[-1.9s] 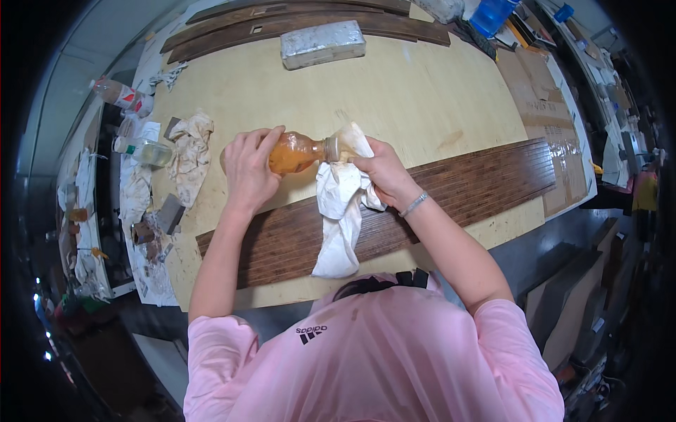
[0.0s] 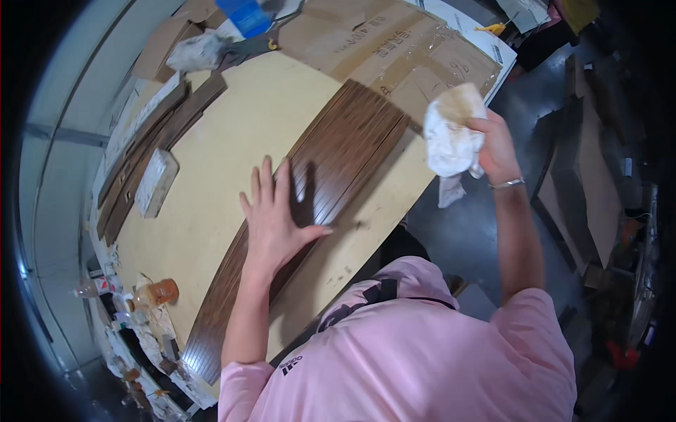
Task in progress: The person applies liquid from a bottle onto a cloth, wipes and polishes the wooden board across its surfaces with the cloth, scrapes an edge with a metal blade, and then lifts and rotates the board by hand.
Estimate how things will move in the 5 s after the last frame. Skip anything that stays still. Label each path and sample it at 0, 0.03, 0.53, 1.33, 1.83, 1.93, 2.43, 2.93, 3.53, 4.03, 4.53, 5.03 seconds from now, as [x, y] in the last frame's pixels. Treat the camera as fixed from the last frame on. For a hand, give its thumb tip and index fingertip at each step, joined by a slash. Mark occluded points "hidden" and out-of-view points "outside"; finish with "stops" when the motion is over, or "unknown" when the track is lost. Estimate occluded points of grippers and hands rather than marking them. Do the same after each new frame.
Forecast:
stained white cloth: [454, 132] [447, 127] [417, 132] [431, 124] [429, 129] [413, 123] [451, 138] [435, 134] [432, 146] [402, 115] [278, 194] [360, 131]
long stack of dark wooden boards: [287, 209] [287, 209] [302, 184] [304, 192] [308, 188] [307, 188] [308, 184] [310, 179] [317, 175] [302, 202] [309, 188] [312, 195]
left hand: [313, 235]/[276, 169] [326, 221]/[295, 149] [357, 206]/[314, 154] [356, 211]/[316, 160] [355, 212]/[318, 157] [354, 212]/[317, 158] [354, 210]/[317, 157] [353, 207]/[316, 155] [357, 203]/[315, 153] [355, 204]/[326, 153] [261, 184]/[247, 167] [338, 100]/[346, 71]
right hand: [471, 127]/[461, 107] [458, 116]/[448, 98] [370, 123]/[351, 110] [377, 118]/[366, 108] [376, 116]/[367, 112] [358, 109]/[347, 104] [407, 135]/[395, 128] [412, 133]/[400, 115] [426, 136]/[412, 123] [398, 103]/[378, 94] [372, 118]/[361, 77] [386, 135]/[356, 80]

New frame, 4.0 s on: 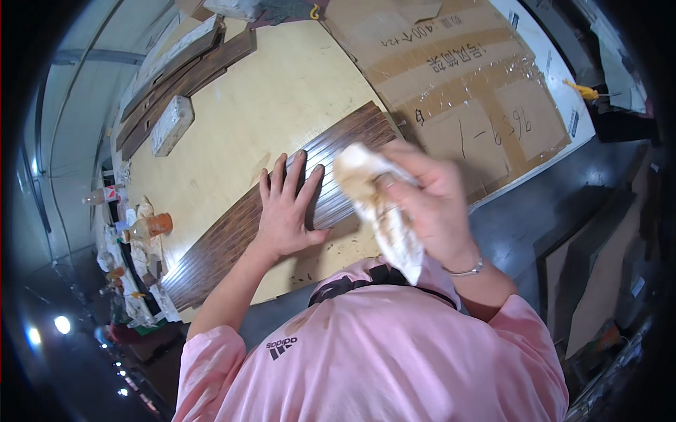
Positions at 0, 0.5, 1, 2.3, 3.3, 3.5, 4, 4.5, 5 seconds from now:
stained white cloth: [378, 200] [260, 204] [344, 173] [292, 200] [307, 217] [323, 200] [323, 166] [322, 154] [301, 168]
long stack of dark wooden boards: [280, 209] [276, 216] [298, 199] [300, 189] [293, 204] [256, 225] [315, 185] stops
thin metal blade: hidden hidden hidden hidden hidden hidden [149, 303] [161, 285] [137, 277]
left hand: [329, 228]/[317, 169] [232, 202]/[226, 177] [339, 125]/[355, 96] [271, 142]/[272, 134] [265, 169]/[264, 161] [270, 165]/[267, 154] [162, 250]/[162, 244] [171, 285]/[168, 281] [148, 277]/[146, 273]
right hand: [382, 182]/[362, 162] [366, 163]/[374, 107] [385, 175]/[382, 93] [381, 148]/[373, 101] [401, 121]/[383, 99] [379, 118]/[369, 82] [306, 203]/[276, 168] [312, 189]/[298, 152] [280, 214]/[259, 179]

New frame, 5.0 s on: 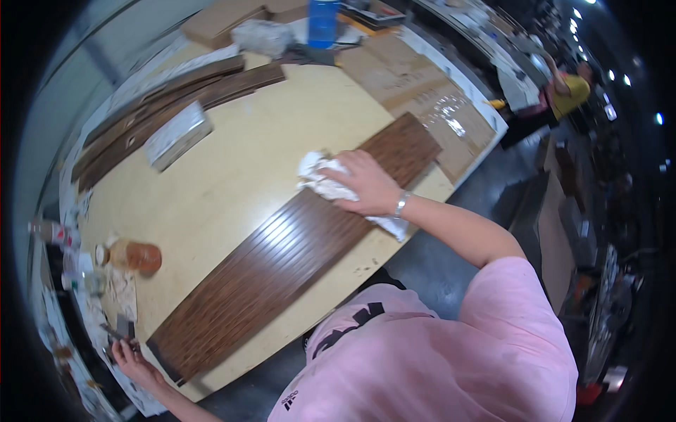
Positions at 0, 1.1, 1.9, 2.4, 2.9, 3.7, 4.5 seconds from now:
stained white cloth: [330, 181] [264, 203] [263, 201] [289, 245] [307, 210] [318, 210] [329, 177]
long stack of dark wooden boards: [290, 243] [335, 184] [339, 181] [345, 189] [364, 179] [306, 233] [295, 251]
thin metal blade: [112, 332] hidden hidden [418, 107] [279, 163] [267, 190] [146, 300]
left hand: [121, 341]/[117, 336] [408, 139]/[413, 136] [426, 165]/[434, 159] [385, 118]/[385, 113] [258, 185]/[257, 185] [258, 211]/[253, 209] [147, 311]/[146, 308]
right hand: [338, 206]/[323, 171] [341, 236]/[308, 199] [326, 223]/[310, 190] [350, 227]/[321, 198] [365, 203]/[351, 168] [412, 130]/[411, 134] [338, 191]/[328, 170]

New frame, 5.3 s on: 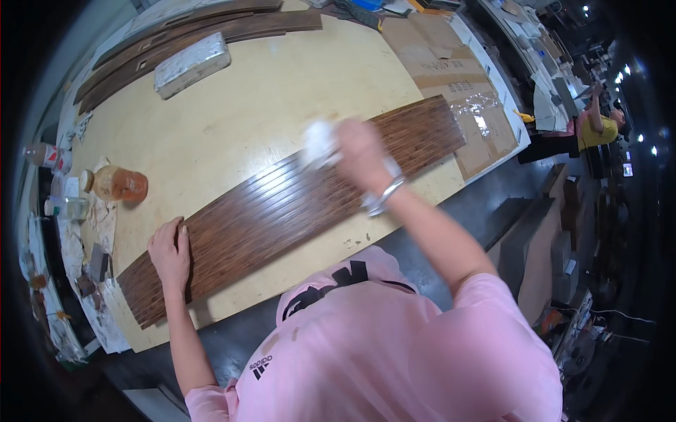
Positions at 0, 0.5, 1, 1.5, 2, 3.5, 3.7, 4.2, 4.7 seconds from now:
stained white cloth: [325, 148] [413, 115] [271, 202] [304, 190] [148, 279] [118, 220] stops
long stack of dark wooden boards: [290, 208] [290, 208] [290, 208] [290, 208] [290, 208] [265, 185] [273, 185] [287, 204] [296, 235]
left hand: [183, 229]/[181, 221] [178, 232]/[176, 227] [187, 224]/[171, 205] [291, 194]/[272, 161] [136, 277]/[131, 271] [139, 286]/[121, 268] [137, 286]/[121, 269] [131, 293]/[120, 280] [128, 301]/[119, 285]
right hand: [344, 150]/[341, 146] [424, 117]/[415, 102] [283, 193]/[274, 187] [342, 207]/[315, 151] [357, 203]/[320, 154] [360, 200]/[331, 145] [365, 199]/[335, 144] [472, 106]/[456, 102] [465, 106]/[448, 101]

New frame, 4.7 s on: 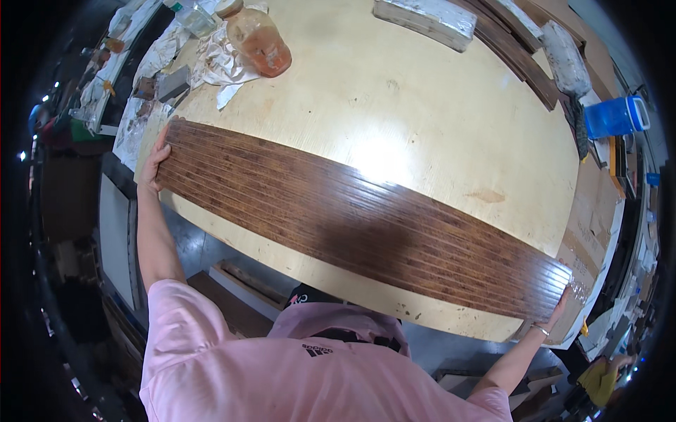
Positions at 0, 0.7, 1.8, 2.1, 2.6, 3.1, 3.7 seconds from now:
long stack of dark wooden boards: [354, 222] [319, 223] [311, 299] [317, 299] [350, 305] [346, 268] [345, 265]
left hand: [168, 144]/[175, 121] [165, 134]/[182, 121] [147, 209]/[180, 225] [127, 233]/[167, 222] [138, 197]/[162, 203] [168, 148]/[180, 188] [174, 139]/[180, 189]
right hand: [570, 285]/[564, 266] [571, 287]/[565, 275] [574, 280]/[563, 281] [586, 298]/[573, 292] [570, 299]/[557, 290] [559, 296]/[542, 309] [549, 287]/[545, 299]

